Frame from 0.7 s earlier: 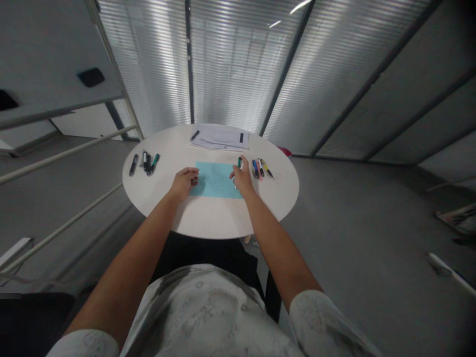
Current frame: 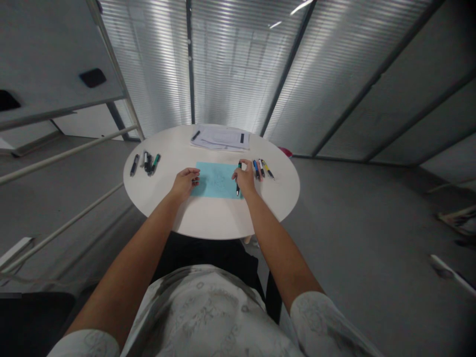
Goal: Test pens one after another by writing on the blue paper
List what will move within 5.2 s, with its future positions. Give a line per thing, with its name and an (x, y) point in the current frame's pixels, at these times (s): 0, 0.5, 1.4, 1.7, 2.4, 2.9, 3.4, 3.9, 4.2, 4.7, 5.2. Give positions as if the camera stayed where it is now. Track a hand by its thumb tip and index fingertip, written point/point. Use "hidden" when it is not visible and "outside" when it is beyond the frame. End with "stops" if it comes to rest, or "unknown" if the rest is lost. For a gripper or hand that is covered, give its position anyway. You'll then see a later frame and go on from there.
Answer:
teal and black pen: (239, 178) (254, 163) (254, 169) stops
green pen with black grip: (155, 164) (155, 164) (155, 164) (155, 164) (155, 164) (155, 164) (155, 164) (157, 163) (159, 162) (165, 144) (219, 172)
left hand: (200, 175)/(198, 172) (200, 175)/(199, 172) (200, 175)/(199, 172) (200, 176)/(199, 172) (198, 171)/(198, 169) (155, 166)/(148, 162) (157, 168)/(151, 164) (159, 169)/(154, 166) (159, 166)/(154, 166) (158, 152)/(157, 154) (205, 169)/(202, 173)
right hand: (238, 171)/(240, 161) (246, 174)/(248, 162) (254, 175)/(253, 173) (253, 175)/(254, 173) (235, 176)/(231, 176) (235, 176)/(230, 176) (235, 177)/(230, 176) (235, 177)/(230, 176) (235, 176)/(230, 177) (235, 176)/(231, 176) (232, 166)/(228, 169)

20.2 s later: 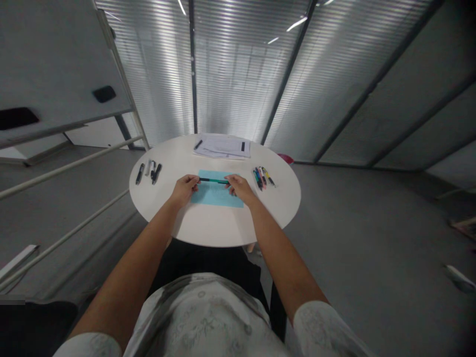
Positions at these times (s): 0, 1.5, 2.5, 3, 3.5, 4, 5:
green pen with black grip: (215, 180) (214, 181) (214, 180) (214, 179) (217, 177) (219, 177) (228, 177)
left hand: (201, 178)/(198, 180) (200, 178)/(197, 179) (198, 177)/(196, 179) (196, 176)/(194, 178) (194, 176)/(191, 177) (190, 174)/(189, 176) (189, 174)/(188, 175)

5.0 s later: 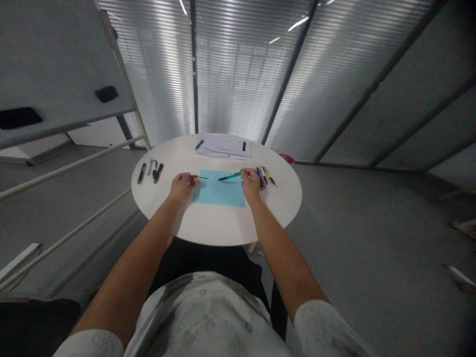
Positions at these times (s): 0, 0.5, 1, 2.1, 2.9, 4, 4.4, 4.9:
thin pen ink refill: (199, 177) (201, 178) (201, 179) (210, 179) (220, 178) stops
left hand: (191, 174)/(190, 174) (193, 173)/(190, 175) (193, 173)/(190, 175) (197, 175)/(194, 176) (199, 175)/(196, 176) (206, 183)/(205, 181) (210, 187)/(208, 186) (208, 188)/(211, 188)

